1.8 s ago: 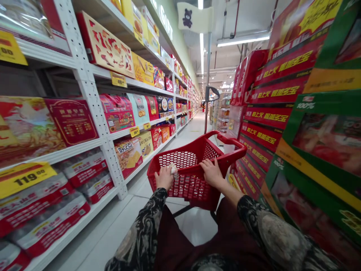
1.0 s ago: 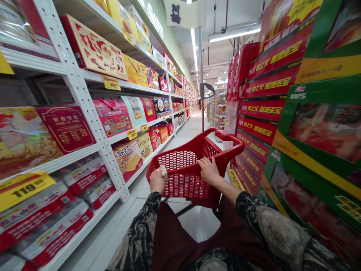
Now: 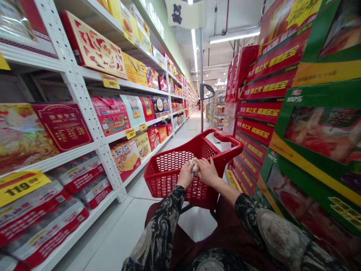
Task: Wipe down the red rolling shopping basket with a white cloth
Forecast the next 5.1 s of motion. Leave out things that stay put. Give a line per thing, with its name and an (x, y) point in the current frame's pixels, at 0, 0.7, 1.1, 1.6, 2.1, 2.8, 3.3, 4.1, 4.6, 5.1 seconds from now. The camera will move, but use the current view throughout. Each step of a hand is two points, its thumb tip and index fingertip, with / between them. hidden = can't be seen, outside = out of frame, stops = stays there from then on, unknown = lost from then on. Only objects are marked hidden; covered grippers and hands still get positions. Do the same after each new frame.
white cloth: (195, 168) (219, 140) (202, 155) (211, 152) (223, 145) (215, 154) (230, 134) (221, 146) (197, 156) (197, 154)
left hand: (192, 173)/(196, 164) (190, 173)/(188, 161) (184, 179)/(186, 166) (183, 179)/(184, 166) (181, 180)/(181, 166) (179, 182)/(180, 167) (180, 181)/(180, 166) (180, 182)/(180, 166) (175, 182)/(175, 166) (173, 179)/(173, 164)
right hand: (199, 171)/(195, 160) (218, 149)/(214, 144) (206, 162)/(200, 161) (214, 154)/(209, 151) (223, 148)/(221, 143) (220, 149)/(217, 148) (232, 139)/(229, 134) (226, 147)/(222, 145) (200, 158)/(195, 155) (202, 158)/(196, 154)

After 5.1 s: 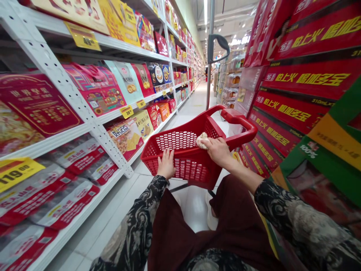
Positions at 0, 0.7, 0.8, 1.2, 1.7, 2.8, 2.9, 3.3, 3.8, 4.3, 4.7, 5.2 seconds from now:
red rolling shopping basket: (191, 148) (194, 142) (194, 143) (200, 139) (205, 137) (203, 137) (203, 137) (203, 137) (203, 137) stops
white cloth: (202, 141) (192, 139) (192, 139) (179, 141) (160, 147) (183, 161) (184, 167) (181, 170) (163, 147) (165, 160) (170, 159) (174, 156)
left hand: (173, 167)/(173, 150) (165, 161)/(160, 148) (162, 162)/(155, 149) (164, 159)/(159, 146) (160, 161)/(154, 148) (181, 164)/(181, 163) (186, 167)/(186, 166) (182, 167)/(184, 167) (162, 164)/(159, 162) (163, 173)/(156, 165) (169, 172)/(164, 160) (174, 172)/(169, 159)
right hand: (208, 147)/(201, 142) (196, 144)/(191, 140) (196, 144)/(192, 140) (182, 146)/(178, 142) (163, 153)/(159, 151) (186, 158)/(184, 159) (184, 162)/(183, 165) (179, 184)/(176, 167) (163, 159)/(157, 157) (167, 169)/(163, 167) (171, 168)/(168, 166) (176, 165)/(172, 162)

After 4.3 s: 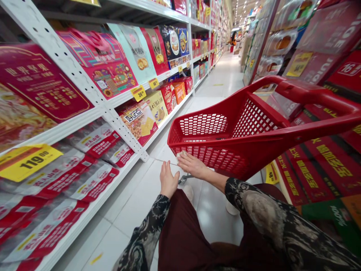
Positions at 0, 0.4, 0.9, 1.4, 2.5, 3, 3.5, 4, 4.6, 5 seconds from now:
white cloth: (180, 156) (185, 155) (191, 152) (204, 145) (233, 151) (250, 162) (265, 155) (248, 143) (225, 140) (209, 147)
left hand: (177, 172)/(170, 160) (184, 171)/(178, 156) (191, 172)/(185, 156) (200, 172)/(195, 155) (220, 175)/(218, 157) (233, 179)/(236, 159) (243, 174)/(247, 155) (230, 167)/(230, 148) (210, 164)/(208, 147) (202, 165)/(198, 149)
right hand: (182, 168)/(178, 165) (187, 166)/(183, 163) (193, 163)/(188, 159) (205, 159)/(198, 154) (233, 166)/(226, 160) (253, 174)/(244, 167) (267, 168)/(258, 159) (248, 155)/(240, 147) (223, 154)/(216, 146) (210, 161)/(203, 155)

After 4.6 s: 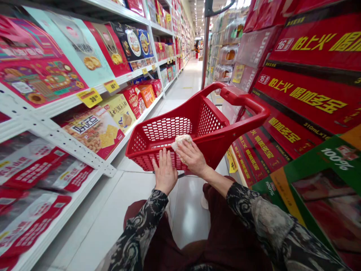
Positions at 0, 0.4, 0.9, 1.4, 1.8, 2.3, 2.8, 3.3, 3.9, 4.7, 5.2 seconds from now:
red rolling shopping basket: (190, 134) (193, 134) (193, 136) (196, 135) (195, 135) (194, 135) (194, 135) (187, 137) (186, 128) (186, 119) (188, 117)
white cloth: (182, 143) (168, 151) (162, 160) (156, 163) (141, 155) (134, 155) (141, 153) (194, 135) (205, 120) (209, 107) (186, 125)
left hand: (173, 168)/(169, 151) (166, 170)/(160, 154) (157, 176)/(151, 159) (151, 177)/(144, 161) (143, 171)/(131, 157) (140, 174)/(129, 160) (147, 169)/(135, 155) (147, 164)/(140, 148) (153, 158)/(143, 143) (165, 156)/(160, 140) (168, 158)/(164, 143)
right hand: (181, 156)/(175, 150) (170, 166)/(163, 161) (164, 172)/(158, 167) (159, 173)/(153, 170) (143, 169)/(137, 165) (137, 170)/(130, 166) (144, 166)/(137, 161) (195, 144)/(188, 138) (207, 126)/(201, 123) (209, 114)/(204, 112) (187, 130)/(182, 128)

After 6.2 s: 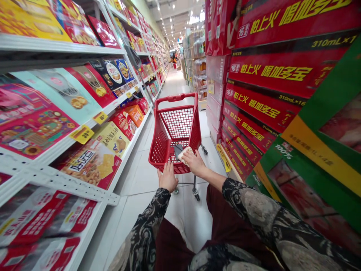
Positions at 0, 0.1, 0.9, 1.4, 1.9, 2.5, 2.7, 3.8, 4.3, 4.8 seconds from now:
red rolling shopping basket: (176, 137) (176, 137) (171, 138) (170, 138) (171, 137) (171, 138) (170, 139) (168, 141) stops
white cloth: (184, 155) (183, 156) (181, 157) (180, 158) (184, 160) (168, 165) (178, 165) (177, 162) (163, 164) (173, 162)
left hand: (176, 178)/(174, 163) (177, 178)/(175, 162) (166, 177)/(160, 164) (167, 179)/(162, 166) (185, 163)/(183, 156) (169, 170)/(170, 164) (176, 170)/(177, 163) (174, 169)/(177, 162) (160, 169)/(164, 163) (172, 169)/(174, 161)
right hand: (185, 162)/(180, 159) (184, 163)/(179, 159) (185, 161)/(180, 158) (183, 164)/(177, 160) (186, 172)/(185, 158) (188, 170)/(182, 161) (186, 170)/(180, 160) (192, 169)/(183, 159) stops

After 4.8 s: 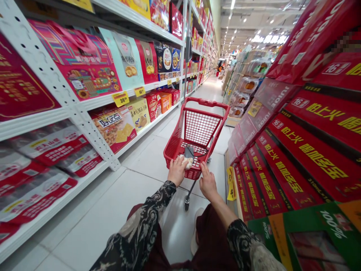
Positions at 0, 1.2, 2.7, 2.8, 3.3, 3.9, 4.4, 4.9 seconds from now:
white cloth: (188, 162) (183, 161) (186, 161) (188, 162) (192, 165) (182, 171) (166, 167) hidden
left hand: (184, 169)/(189, 162) (181, 167)/(186, 161) (186, 170)/(191, 163) (188, 171)/(194, 165) (192, 176)/(197, 167) (187, 173)/(186, 170) (167, 180)/(168, 175) (164, 187)/(164, 177)
right hand: (203, 179)/(200, 163) (205, 176)/(202, 162) (202, 178)/(198, 165) (202, 178)/(198, 164) (200, 178)/(197, 165) (185, 181)/(184, 169) (171, 173)/(164, 166) (170, 176)/(166, 173)

